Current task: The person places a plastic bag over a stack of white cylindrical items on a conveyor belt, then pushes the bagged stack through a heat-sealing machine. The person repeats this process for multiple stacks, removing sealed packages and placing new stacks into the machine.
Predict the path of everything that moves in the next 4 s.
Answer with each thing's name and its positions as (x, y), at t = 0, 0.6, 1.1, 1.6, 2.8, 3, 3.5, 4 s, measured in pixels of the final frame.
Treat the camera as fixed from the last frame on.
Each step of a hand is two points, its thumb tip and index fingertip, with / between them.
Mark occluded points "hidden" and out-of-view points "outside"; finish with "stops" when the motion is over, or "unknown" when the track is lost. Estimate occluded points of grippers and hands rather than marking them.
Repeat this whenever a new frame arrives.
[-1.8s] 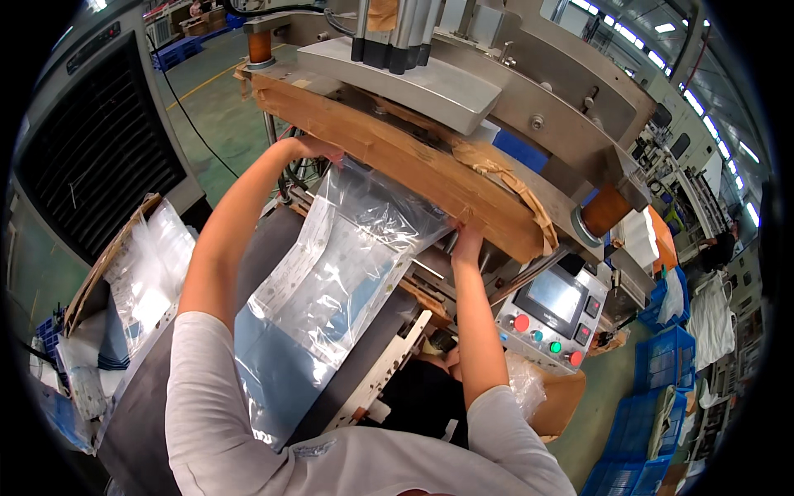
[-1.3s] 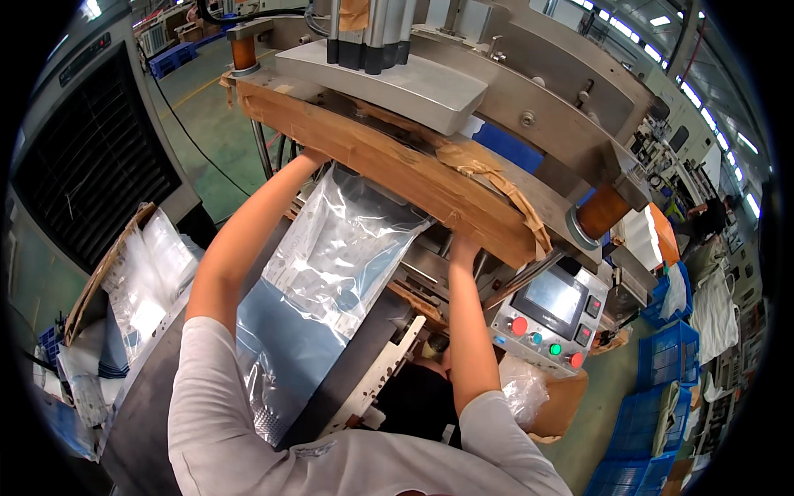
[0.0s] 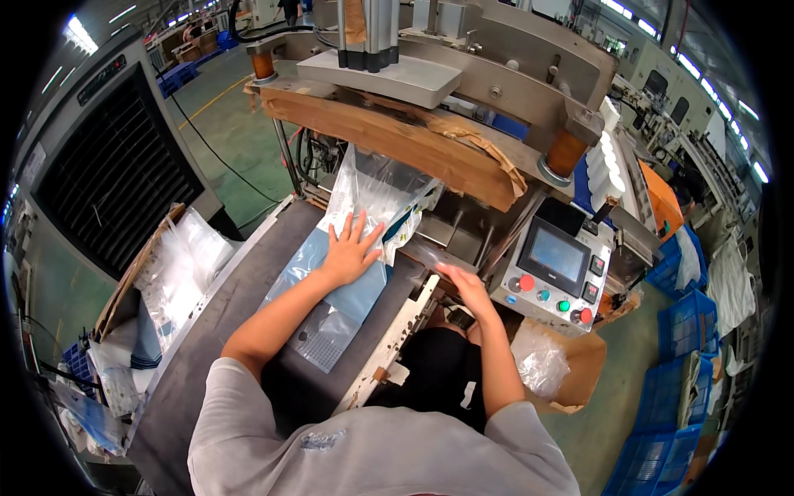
clear plastic bag with blue and white print: (345, 258) (344, 255) (344, 252) (316, 280) (313, 290) stops
clear plastic offcut strip: (429, 257) (536, 360) hidden hidden hidden hidden hidden hidden
right hand: (454, 269)/(441, 270) (546, 350)/(546, 353) (500, 319)/(508, 309) (490, 320)/(498, 309) (483, 338)/(488, 329) (481, 337)/(487, 328) (481, 339)/(488, 330) (490, 334)/(495, 325)

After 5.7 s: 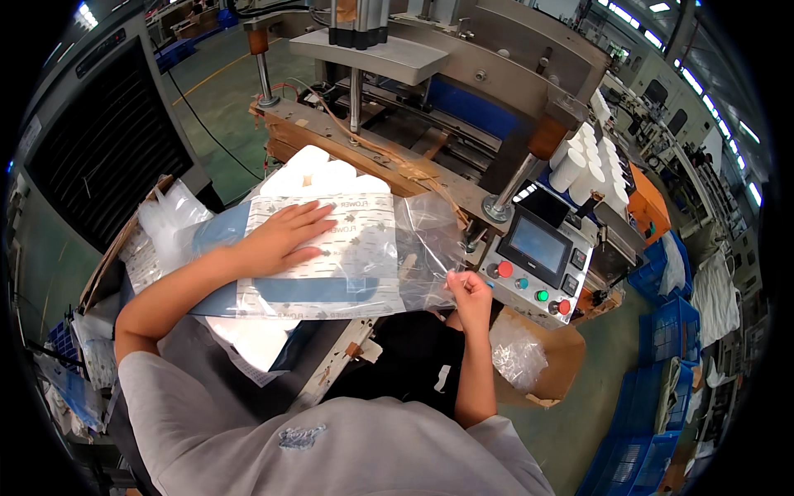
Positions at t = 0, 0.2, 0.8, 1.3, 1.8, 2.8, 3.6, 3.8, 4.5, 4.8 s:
clear plastic bag with blue and white print: (325, 257) (305, 278) (355, 235) (302, 270) (301, 321) (342, 241) (352, 239) (327, 227) stops
clear plastic offcut strip: hidden hidden hidden (353, 188) (353, 188) hidden hidden hidden (419, 244) (507, 338)
left hand: (316, 251)/(334, 220) (279, 287)/(292, 243) (353, 227)/(375, 196) (290, 292)/(291, 254) (316, 244)/(300, 228) (348, 103)/(347, 101) (371, 167)/(371, 150) (359, 220)/(351, 185) (335, 236)/(330, 202) (336, 236)/(332, 202)
right hand: (449, 276)/(448, 279) (437, 293)/(433, 302) (477, 292)/(466, 286) (420, 257)/(410, 257) (392, 266)/(383, 270) (444, 160)/(446, 158) (404, 216)/(414, 206) (313, 301)/(313, 278) (470, 263)/(448, 265) (538, 339)/(526, 336)

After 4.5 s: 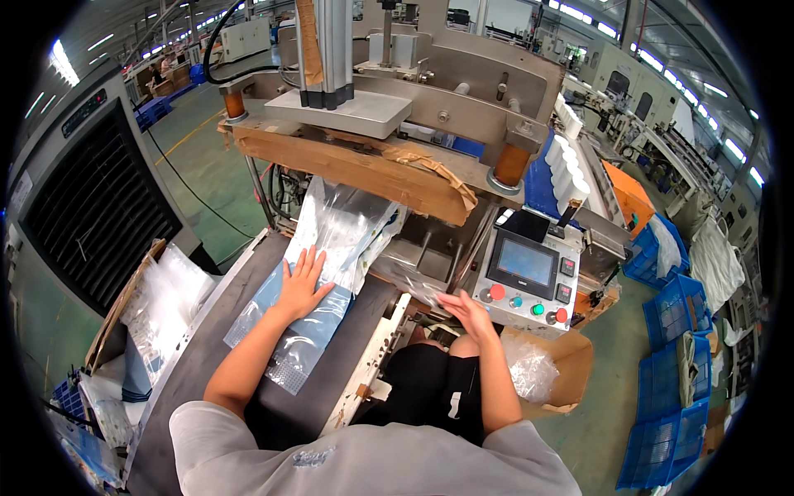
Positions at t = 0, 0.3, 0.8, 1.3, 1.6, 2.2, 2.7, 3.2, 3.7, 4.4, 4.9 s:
clear plastic bag with blue and white print: (320, 275) (319, 274) (320, 268) (308, 279) (292, 308) (282, 315) (345, 268) (364, 249) (313, 270) (289, 303) (289, 303)
clear plastic offcut strip: (412, 283) (513, 357) hidden hidden hidden hidden hidden hidden hidden hidden hidden
left hand: (330, 286)/(321, 254) (331, 285)/(323, 253) (330, 277)/(324, 245) (314, 271)/(317, 241) (330, 261)/(332, 231) (294, 281)/(290, 244) (288, 317)/(282, 275) (291, 323)/(282, 277) (253, 275)/(273, 253) (166, 291)/(174, 291) (143, 333)/(149, 348)
right hand: (464, 292)/(442, 298) (545, 351)/(532, 351) (494, 334)/(492, 332) (475, 329)/(479, 322) (472, 329)/(475, 321) (448, 358)/(455, 348) (448, 351)/(455, 341) (443, 352)/(453, 342) (443, 351)/(452, 343) (453, 354)/(459, 343) (459, 353)/(463, 342)

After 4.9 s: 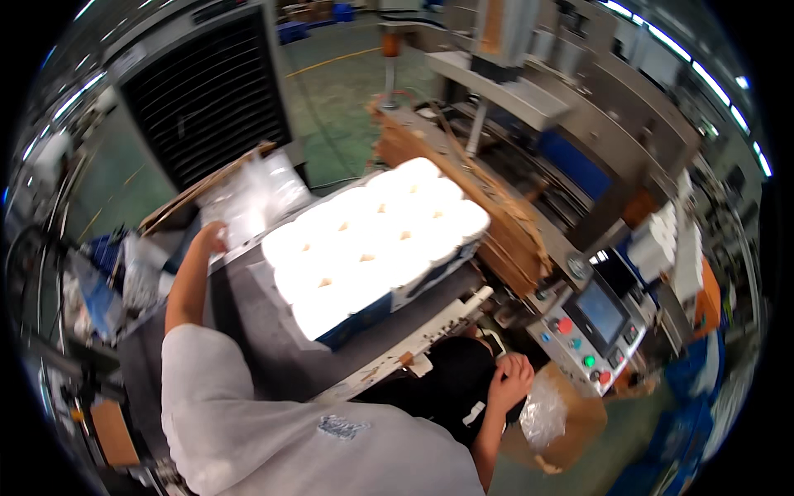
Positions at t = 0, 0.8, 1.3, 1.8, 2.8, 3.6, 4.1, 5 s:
clear plastic bag with blue and white print: hidden (280, 204) (389, 243) (386, 262) (362, 313) (423, 249) (407, 247) (411, 240)
clear plastic offcut strip: hidden hidden hidden (463, 208) (463, 208) hidden hidden (497, 271)
left hand: (208, 224)/(208, 239) (335, 150)/(335, 146) (447, 238)/(463, 210) (375, 268)/(398, 230) (385, 231)/(372, 219) (460, 135)/(462, 130) (460, 142)/(462, 132) (435, 241)/(445, 218)
right hand: (501, 362)/(510, 354) (504, 341)/(514, 329) (506, 280)/(513, 274) (499, 311)/(499, 300) (463, 288)/(456, 295) (534, 192)/(538, 191) (524, 196)/(533, 191) (529, 315)/(516, 311)

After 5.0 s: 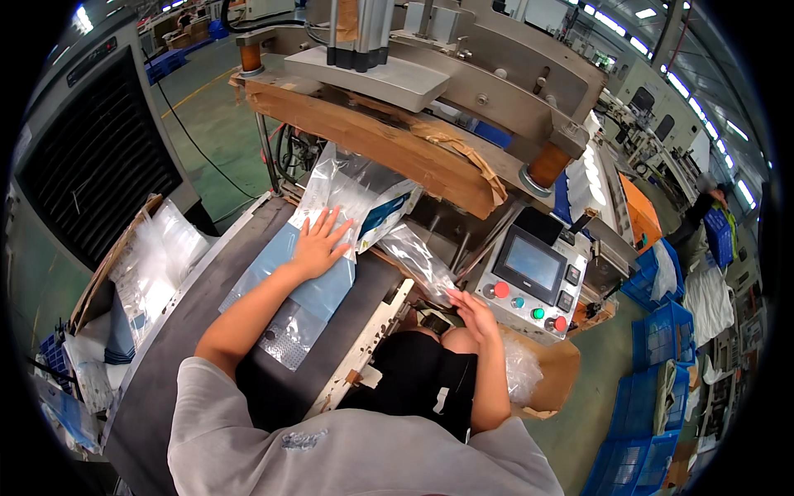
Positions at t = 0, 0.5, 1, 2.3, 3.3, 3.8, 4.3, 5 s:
clear plastic bag with blue and white print: (323, 254) (323, 252) (321, 250) hidden (278, 289) (272, 284) (261, 311) (261, 311)
clear plastic offcut strip: (418, 262) (512, 357) hidden hidden hidden hidden hidden hidden
right hand: (464, 293)/(450, 292) (530, 359)/(525, 364) (462, 329)/(472, 319) (541, 218)/(544, 205) (465, 335)/(467, 328) (466, 334)/(467, 327) stops

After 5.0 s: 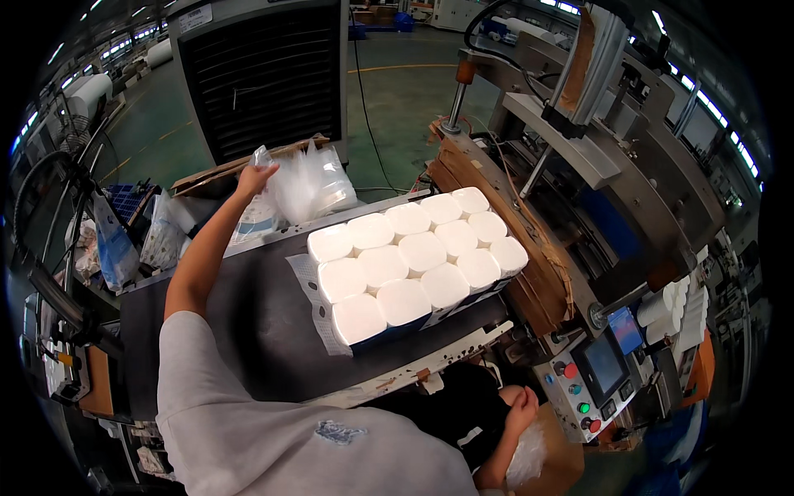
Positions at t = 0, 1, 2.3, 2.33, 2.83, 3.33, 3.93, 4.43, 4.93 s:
clear plastic bag with blue and white print: (258, 198) (465, 277) (427, 268) (417, 272) (351, 307) (404, 294) (451, 270) (438, 267) (444, 266)
left hand: (278, 166)/(274, 176) (431, 265)/(454, 252) (396, 199)/(399, 217) (383, 202)/(386, 222) (426, 314)/(437, 303) (460, 203)/(439, 204) (511, 172)/(514, 165) (507, 172)/(511, 162) (472, 268)/(483, 240)
right hand: (523, 394)/(527, 390) (529, 356)/(527, 353) (531, 334)/(518, 335) (529, 331)/(516, 331) (461, 303)/(451, 304) (531, 288)/(519, 303) (568, 251)/(572, 250) (558, 242)/(569, 237) (500, 286)/(493, 285)

